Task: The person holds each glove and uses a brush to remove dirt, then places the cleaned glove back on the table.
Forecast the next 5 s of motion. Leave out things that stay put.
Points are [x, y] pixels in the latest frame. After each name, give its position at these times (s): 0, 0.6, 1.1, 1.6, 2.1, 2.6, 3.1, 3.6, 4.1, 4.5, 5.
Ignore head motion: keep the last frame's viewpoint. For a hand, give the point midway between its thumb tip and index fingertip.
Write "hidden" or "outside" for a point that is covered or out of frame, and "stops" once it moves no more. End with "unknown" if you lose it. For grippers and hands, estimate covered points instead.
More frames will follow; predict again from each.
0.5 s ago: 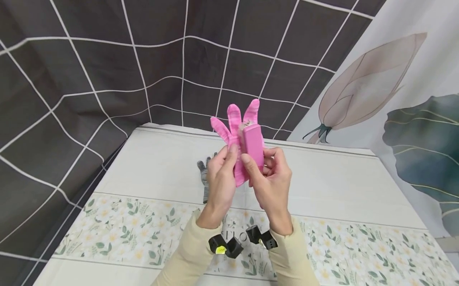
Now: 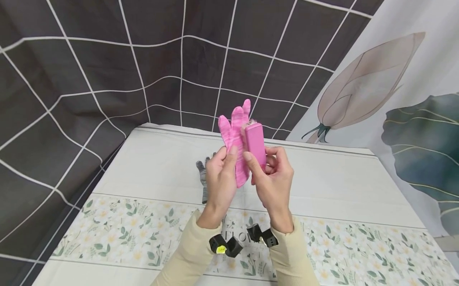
left hand: [241, 149] [240, 148] [240, 147] [239, 148] [238, 148] [238, 149] [232, 146] stops

